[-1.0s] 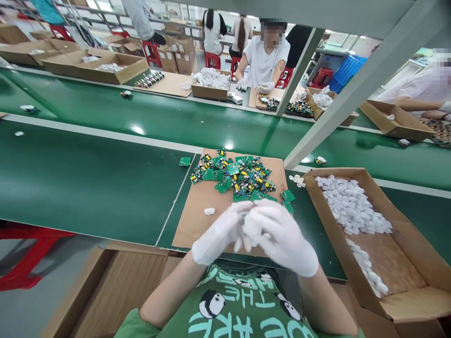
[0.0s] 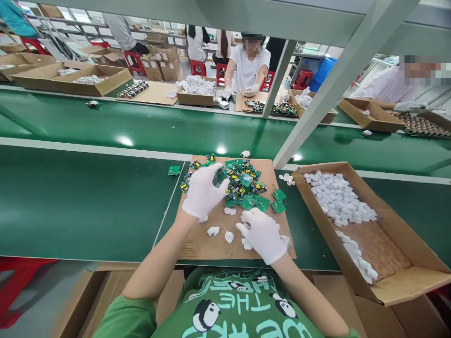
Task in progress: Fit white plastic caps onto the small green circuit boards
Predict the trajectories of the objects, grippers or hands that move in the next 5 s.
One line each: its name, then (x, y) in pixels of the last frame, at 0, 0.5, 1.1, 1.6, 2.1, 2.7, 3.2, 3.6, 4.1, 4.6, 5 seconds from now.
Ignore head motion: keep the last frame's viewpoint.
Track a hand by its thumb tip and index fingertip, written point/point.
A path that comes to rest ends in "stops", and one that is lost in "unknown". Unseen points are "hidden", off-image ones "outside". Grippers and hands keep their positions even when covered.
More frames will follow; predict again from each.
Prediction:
small green circuit board: (219, 177) (219, 219) (247, 234) (251, 238) (249, 246) (257, 259) (241, 257) (237, 253) (233, 250) (230, 216) (257, 156)
white plastic cap: hidden (249, 211) (272, 231) (261, 238) (257, 250) (252, 257) (251, 264) (246, 261) (240, 250) (235, 216) (257, 153)
left hand: (226, 180)/(222, 166) (214, 217)/(214, 206) (237, 228)/(244, 218) (244, 230)/(250, 223) (245, 238)/(256, 229) (256, 250)/(256, 259) (261, 266)/(262, 272) (251, 236)/(260, 258) (254, 263)/(253, 261) (233, 210)/(238, 199) (219, 195)/(224, 182)
right hand: (244, 222)/(245, 220) (246, 219)/(242, 207) (262, 243)/(273, 237) (257, 243)/(256, 234) (250, 254)/(252, 250) (250, 276)/(249, 252) (255, 278)/(244, 247) (250, 277)/(248, 253) (245, 267)/(238, 241) (236, 215)/(229, 206) (255, 154)/(254, 151)

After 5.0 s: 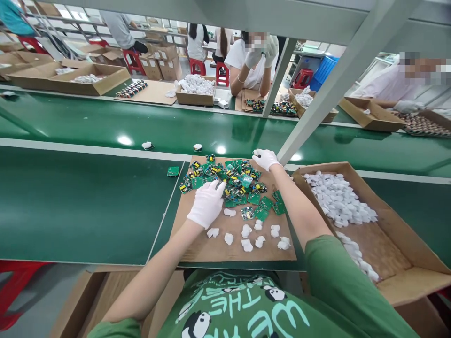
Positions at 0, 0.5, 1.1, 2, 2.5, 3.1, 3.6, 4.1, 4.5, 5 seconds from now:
small green circuit board: (256, 156) (111, 141) stops
white plastic cap: (257, 152) (108, 139) stops
small green circuit board: hidden (222, 191) (248, 235) (297, 259) (288, 257) (279, 251) (272, 249) (265, 253) (259, 257) (262, 259)
white plastic cap: (259, 224) (259, 223) (270, 226) (284, 249) (274, 247) (267, 246) (268, 245) (262, 253) (257, 258) (257, 257)
left hand: (219, 194)/(223, 182) (216, 193)/(215, 180) (238, 232)/(231, 213) (247, 242)/(255, 228) (254, 249)/(253, 224) (256, 251)/(257, 229) (258, 260)/(257, 229) (251, 247)/(263, 234) (261, 245)/(264, 255) (260, 250)/(269, 252)
right hand: (254, 153)/(254, 151) (261, 228)/(257, 223) (269, 225)/(264, 212) (272, 266)/(274, 256) (259, 248)/(261, 244) (260, 250)/(253, 242) (269, 248)/(260, 248) (255, 260)/(258, 255) (249, 262)/(252, 245) (261, 278)/(256, 253)

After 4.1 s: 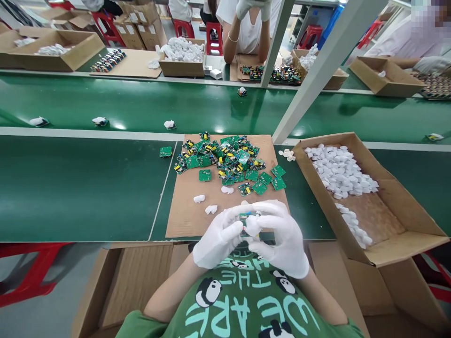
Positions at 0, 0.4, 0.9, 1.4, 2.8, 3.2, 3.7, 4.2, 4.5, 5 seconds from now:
small green circuit board: hidden hidden hidden hidden hidden (244, 121) (233, 117) stops
white plastic cap: (252, 225) (246, 231) (242, 228) (233, 227) hidden (241, 113) (233, 114) stops
small green circuit board: (205, 175) (205, 175) (205, 175) (205, 175) (205, 175) (205, 175) (204, 173) (205, 190) (223, 200) (248, 219)
white plastic cap: (244, 206) (244, 206) (244, 206) (244, 206) (244, 206) (244, 206) (244, 206) (245, 199) (256, 210) (264, 217)
left hand: (246, 221)/(259, 208) (256, 218)/(261, 228) (255, 223)/(266, 225) (258, 241)/(261, 236) (238, 213)/(241, 212) (204, 176)/(199, 163) (206, 177)/(205, 165) (210, 195)/(204, 180) (223, 202)/(222, 188) (245, 210)/(254, 205)
right hand: (251, 233)/(253, 228) (245, 235)/(248, 219) (256, 249)/(250, 226) (249, 246)/(241, 223) (227, 225)/(216, 209) (246, 129)/(245, 126) (245, 198)/(246, 200) (244, 203)/(242, 195) (248, 219)/(246, 199) (259, 224)/(255, 212)

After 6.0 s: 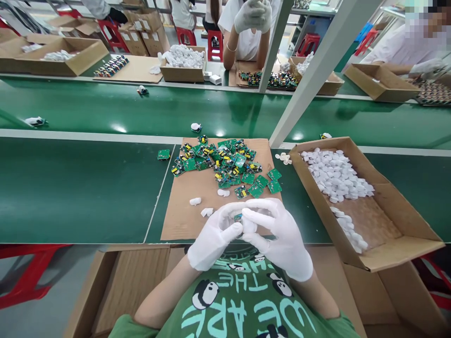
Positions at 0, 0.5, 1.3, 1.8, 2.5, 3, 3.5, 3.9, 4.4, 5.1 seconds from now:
small green circuit board: (239, 221) (248, 236) (247, 238) (247, 247) (242, 239) (227, 244) (237, 245) (244, 246) (239, 187) (245, 128)
white plastic cap: (249, 225) (242, 233) (241, 240) (241, 244) (240, 238) (238, 243) (235, 246) (238, 239) (227, 183) (245, 125)
left hand: (244, 223)/(250, 206) (253, 230)/(263, 238) (254, 238)/(253, 242) (252, 251)/(255, 257) (259, 244)/(256, 260) (255, 267)/(242, 263) (245, 228)/(247, 257) (255, 236)/(252, 253) (221, 195)/(227, 187) (226, 180)/(224, 173)
right hand: (246, 227)/(242, 215) (240, 242)/(241, 221) (245, 265)/(246, 230) (239, 265)/(232, 232) (242, 264)/(242, 229) (243, 255)/(238, 230) (244, 264)/(238, 247) (238, 259)/(247, 231) (228, 185)/(218, 177) (265, 184)/(264, 173)

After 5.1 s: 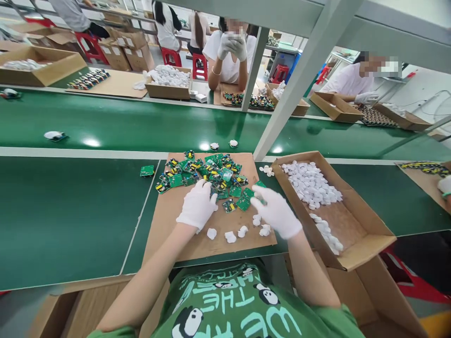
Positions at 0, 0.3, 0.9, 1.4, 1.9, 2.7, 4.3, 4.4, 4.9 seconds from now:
small green circuit board: (213, 189) (213, 192) (225, 228) (228, 225) (225, 223) (231, 248) (233, 250) (218, 246) (220, 250)
white plastic cap: (257, 220) (258, 216) (251, 228) (236, 227) (234, 225) (226, 246) (227, 250) (227, 252) (228, 248)
left hand: (214, 194)/(213, 187) (217, 195)/(211, 187) (225, 210)/(231, 214) (227, 220)/(236, 214) (230, 225)/(231, 210) (239, 233)/(246, 241) (244, 253)/(247, 260) (241, 258)/(246, 257) (241, 263)/(247, 260)
right hand: (252, 196)/(251, 185) (258, 220)/(256, 214) (249, 231)/(248, 225) (239, 231)/(231, 222) (236, 225)/(236, 213) (233, 259)/(233, 238) unknown

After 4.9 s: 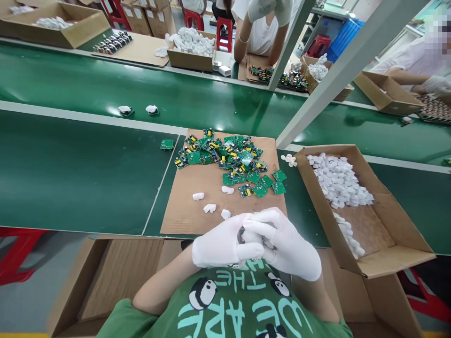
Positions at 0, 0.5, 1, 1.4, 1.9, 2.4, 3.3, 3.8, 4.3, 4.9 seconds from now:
small green circuit board: (242, 235) (248, 193) (254, 157) (259, 131) (252, 129) stops
white plastic cap: (251, 235) (254, 237) (248, 232) (258, 125) (252, 126) stops
small green circuit board: (229, 179) (229, 179) (229, 179) (229, 179) (230, 181) (228, 179) (225, 185) (249, 209) (245, 221) (254, 230)
white plastic cap: (228, 190) (228, 190) (228, 190) (228, 190) (228, 190) (237, 194) (267, 209) (256, 213) (251, 220) (251, 231)
left hand: (259, 250)/(266, 249) (259, 222)/(260, 238) (263, 248)/(266, 245) (221, 185)/(222, 179) (224, 180)/(229, 171) (224, 181)/(228, 170) (220, 185)/(223, 179) (240, 208)/(250, 190) unknown
right hand: (253, 239)/(242, 226) (252, 249)/(250, 231) (249, 249)/(246, 227) (249, 129)/(249, 133) (235, 187)/(235, 183) (240, 193)/(230, 187) (268, 207)/(273, 205) (253, 221)/(253, 218) (252, 218)/(245, 212) (254, 246)/(259, 223)

